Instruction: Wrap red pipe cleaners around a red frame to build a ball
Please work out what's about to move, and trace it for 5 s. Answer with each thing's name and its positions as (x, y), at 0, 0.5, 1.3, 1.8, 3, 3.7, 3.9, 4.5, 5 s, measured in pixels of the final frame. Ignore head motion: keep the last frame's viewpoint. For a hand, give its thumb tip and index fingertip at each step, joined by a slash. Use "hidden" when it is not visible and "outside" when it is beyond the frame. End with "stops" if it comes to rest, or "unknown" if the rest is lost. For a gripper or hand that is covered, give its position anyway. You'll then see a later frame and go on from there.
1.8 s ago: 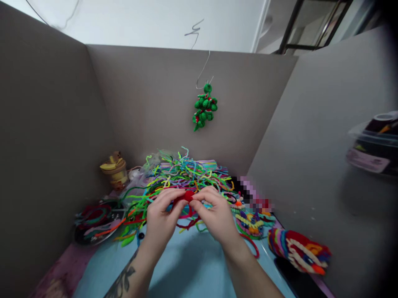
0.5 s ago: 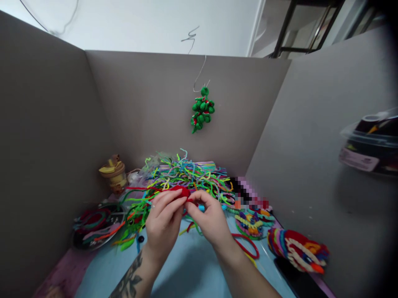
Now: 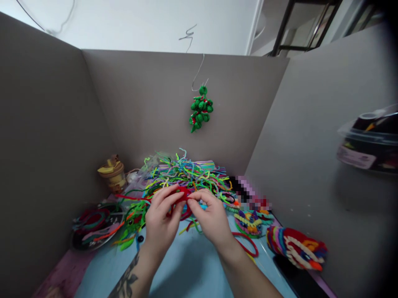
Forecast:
red woven pipe cleaner ball frame: (183, 197) (182, 196) (182, 197) (180, 195) (186, 187) (180, 192) stops
red pipe cleaner: (134, 198) hidden hidden hidden (149, 180) (185, 221) (184, 221) (185, 222) (182, 225)
left hand: (181, 202)/(184, 194) (185, 197)/(177, 183) (186, 200)/(177, 182) (187, 203)/(173, 182) (183, 201)/(180, 186) (183, 202)/(183, 191) (182, 201)/(183, 193) (180, 200)/(179, 192) (181, 202)/(179, 194)

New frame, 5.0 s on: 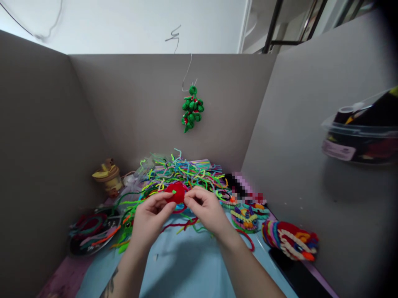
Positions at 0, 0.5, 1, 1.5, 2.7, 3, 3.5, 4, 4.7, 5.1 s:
red woven pipe cleaner ball frame: (175, 194) (166, 188) (154, 186) (165, 191) (163, 187) (169, 187) (171, 185) (169, 188) (172, 190) (180, 191)
red pipe cleaner: (175, 225) (175, 206) (180, 184) (196, 189) (180, 188) (188, 188) (166, 237) (181, 247) (190, 241) (208, 202)
left hand: (174, 203)/(172, 195) (165, 197)/(161, 189) (152, 191)/(148, 185) (166, 196)/(163, 189) (162, 194)/(157, 188) (170, 198)/(165, 192) (171, 197)/(166, 192) (174, 201)/(171, 195) (179, 207)/(178, 203) (182, 207)/(181, 202)
right hand: (185, 198)/(183, 203) (183, 210)/(179, 211) (192, 192)/(192, 193) (210, 187)/(214, 188) (180, 204)/(186, 198) (165, 209)/(172, 214) (169, 285)/(177, 281) (184, 199)/(186, 199) (185, 196)/(184, 195) (187, 200)/(191, 203)

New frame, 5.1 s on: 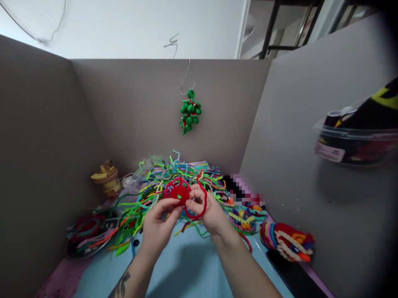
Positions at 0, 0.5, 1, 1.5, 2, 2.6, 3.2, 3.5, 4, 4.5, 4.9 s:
red woven pipe cleaner ball frame: (177, 192) (168, 190) (180, 201) (179, 199) (176, 194) (173, 194) (174, 199) (172, 199) (168, 195) (174, 198) (175, 197)
red pipe cleaner: (205, 203) (185, 180) (199, 176) (185, 179) (187, 176) (190, 187) (191, 192) (193, 192) (196, 194) (198, 195) (200, 196)
left hand: (180, 208)/(178, 203) (171, 198)/(166, 194) (178, 209)/(175, 206) (174, 207)/(172, 198) (177, 205)/(175, 196) (169, 199)/(166, 191) (167, 200)/(166, 193) (165, 200)/(165, 193) (166, 199)/(165, 190) (172, 203)/(172, 194) (171, 206)/(171, 196)
right hand: (184, 202)/(188, 204) (175, 210)/(174, 202) (190, 190)/(191, 198) (187, 190)/(191, 203) (186, 190)/(189, 204) (195, 189)/(196, 177) (191, 192)/(191, 195) (191, 194)/(190, 183) (200, 187)/(201, 185) (189, 192)/(194, 190) (191, 193)/(196, 193)

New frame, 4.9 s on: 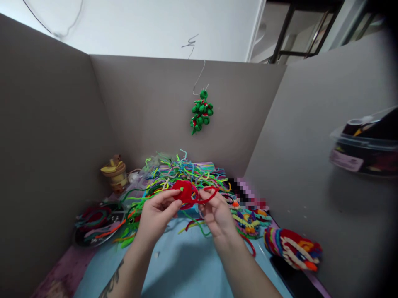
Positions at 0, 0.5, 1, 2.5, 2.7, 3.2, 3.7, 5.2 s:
red woven pipe cleaner ball frame: (185, 194) (181, 188) (173, 185) (184, 189) (185, 189) (187, 189) (188, 195) (191, 192)
red pipe cleaner: (210, 195) (202, 190) (173, 215) (195, 220) (195, 221) (204, 235) (205, 193) (199, 222)
left hand: (181, 202)/(181, 193) (178, 197)/(175, 188) (174, 194)/(168, 185) (186, 203)/(182, 197) (187, 203)/(183, 196) (185, 202)/(182, 195) (184, 202)/(181, 196) (182, 201)/(179, 193)
right hand: (200, 192)/(205, 192) (192, 198)/(193, 193) (176, 232)/(185, 242) (195, 196)/(197, 194) (195, 195)/(194, 195) (196, 194)/(196, 200) (205, 191)/(202, 197) (200, 188)/(198, 197)

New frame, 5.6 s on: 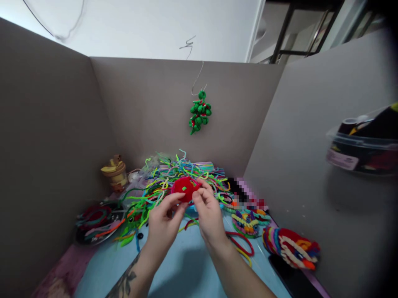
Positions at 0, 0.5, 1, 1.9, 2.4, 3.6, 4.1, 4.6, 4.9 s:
red woven pipe cleaner ball frame: (186, 190) (182, 190) (172, 187) (178, 190) (178, 185) (180, 207) (180, 204) (184, 202) (184, 202)
red pipe cleaner: (190, 223) (189, 223) (187, 197) (198, 189) (197, 194) (194, 223) hidden hidden hidden
left hand: (186, 205)/(185, 196) (183, 201)/(181, 194) (171, 192)/(167, 187) (176, 194)/(173, 189) (176, 198)/(165, 199) (179, 197)/(179, 205) (179, 197)/(180, 199) (181, 201)/(183, 203) (181, 202)/(185, 204)
right hand: (195, 190)/(191, 196) (190, 193)/(187, 197) (195, 189)/(194, 189) (202, 186)/(199, 187) (198, 192)/(197, 185) (189, 197)/(186, 197) (183, 201)/(182, 203) (186, 201)/(184, 207) (187, 200)/(186, 204)

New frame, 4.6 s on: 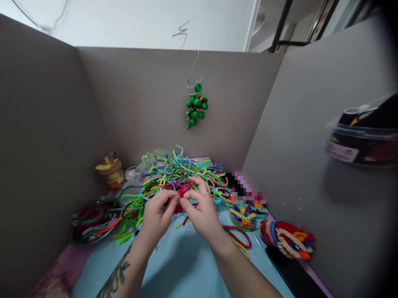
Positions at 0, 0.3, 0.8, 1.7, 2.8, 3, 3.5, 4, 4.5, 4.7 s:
right hand: (183, 198)/(181, 204) (184, 197)/(182, 201) (186, 195)/(182, 198) (187, 194)/(182, 195) (188, 194)/(183, 187) (183, 196)/(181, 198) (184, 196)/(180, 199) (186, 197)/(180, 197) (183, 197)/(179, 200) (183, 197)/(180, 203)

